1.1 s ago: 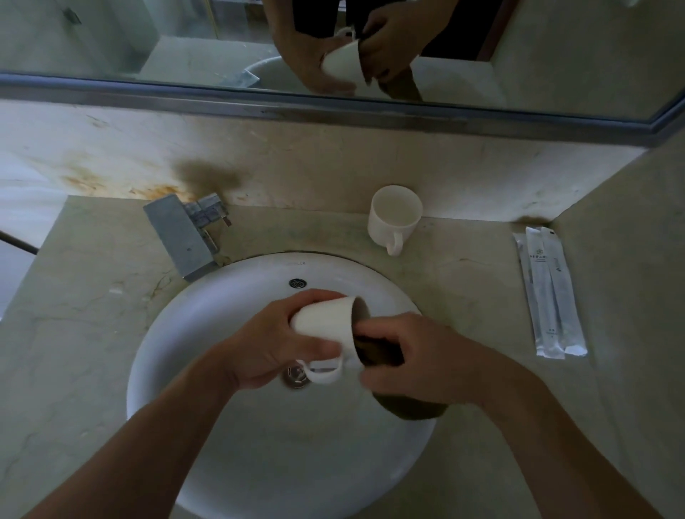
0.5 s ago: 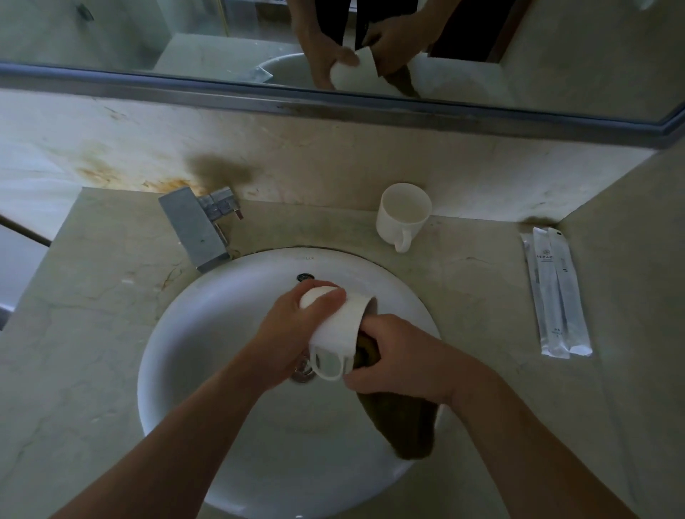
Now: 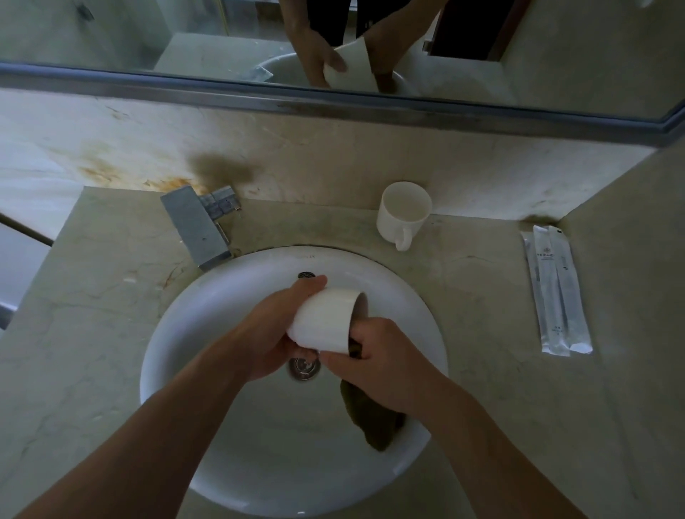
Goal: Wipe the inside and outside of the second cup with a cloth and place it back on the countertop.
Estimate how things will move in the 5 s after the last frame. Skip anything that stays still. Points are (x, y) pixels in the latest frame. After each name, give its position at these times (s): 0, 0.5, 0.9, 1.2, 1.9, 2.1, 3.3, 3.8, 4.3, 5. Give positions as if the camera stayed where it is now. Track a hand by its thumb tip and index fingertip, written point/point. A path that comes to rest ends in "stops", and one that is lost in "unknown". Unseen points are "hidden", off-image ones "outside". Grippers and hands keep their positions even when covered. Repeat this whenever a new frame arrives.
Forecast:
white ceramic mug: (327, 320) (333, 305) (329, 322) (317, 300) (355, 292) (351, 288) (345, 291) (349, 278) (352, 294) (348, 271)
dark olive cloth: (370, 405) (372, 387) (397, 393) (379, 328) (356, 350) (369, 351) (353, 343) (365, 332) (357, 355) (343, 363)
left hand: (328, 283)/(335, 301) (326, 269)/(340, 296) (322, 289)/(342, 297) (297, 283)/(310, 284) (340, 275)/(318, 251) (384, 292)/(344, 258) (327, 257)/(343, 261) (344, 263)/(361, 264) (340, 273)/(370, 274) (370, 281)/(336, 243)
right hand: (324, 351)/(321, 317) (331, 337)/(328, 305) (346, 357)/(333, 324) (377, 289)/(387, 270) (392, 267)/(379, 266) (393, 268)/(370, 270) (391, 252)/(369, 258) (403, 269)/(365, 258) (378, 272)/(359, 262) (380, 290)/(355, 284)

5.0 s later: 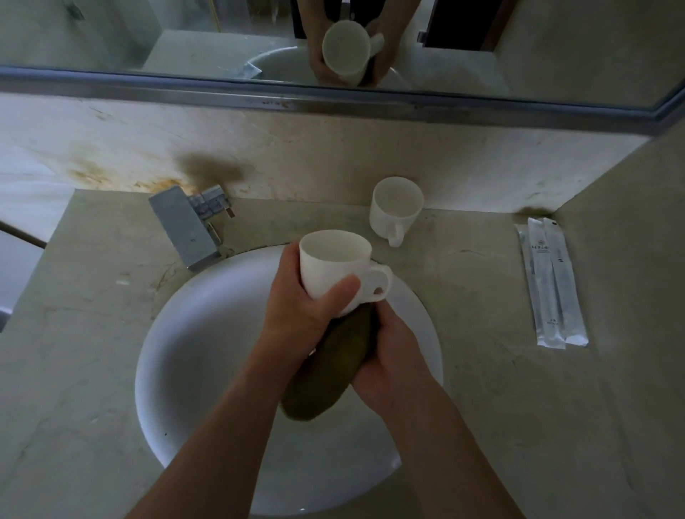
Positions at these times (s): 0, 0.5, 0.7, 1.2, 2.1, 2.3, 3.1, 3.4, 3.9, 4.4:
white ceramic mug: (337, 270) (370, 270) (385, 272) (398, 262) (444, 240) (463, 216) (451, 210) stops
dark olive cloth: (333, 362) (415, 319) (428, 309) (459, 331) (480, 317) (480, 317) (480, 317) (498, 339) (519, 323) (494, 333)
left hand: (359, 279)/(325, 241) (389, 308)/(360, 238) (395, 315)/(381, 238) (401, 303)/(395, 230) (437, 278)/(449, 214) (416, 236)/(407, 203) (395, 258)/(398, 260) (446, 337)/(477, 289) (480, 335)/(449, 308) (440, 323)/(436, 317)
right hand: (371, 287)/(346, 282) (432, 273)/(419, 255) (431, 255)/(418, 239) (462, 301)/(458, 286) (458, 275)/(446, 288) (467, 247)/(454, 257) (441, 278)/(478, 267) (459, 341)/(476, 300) (495, 288)/(504, 283) (471, 324)/(465, 324)

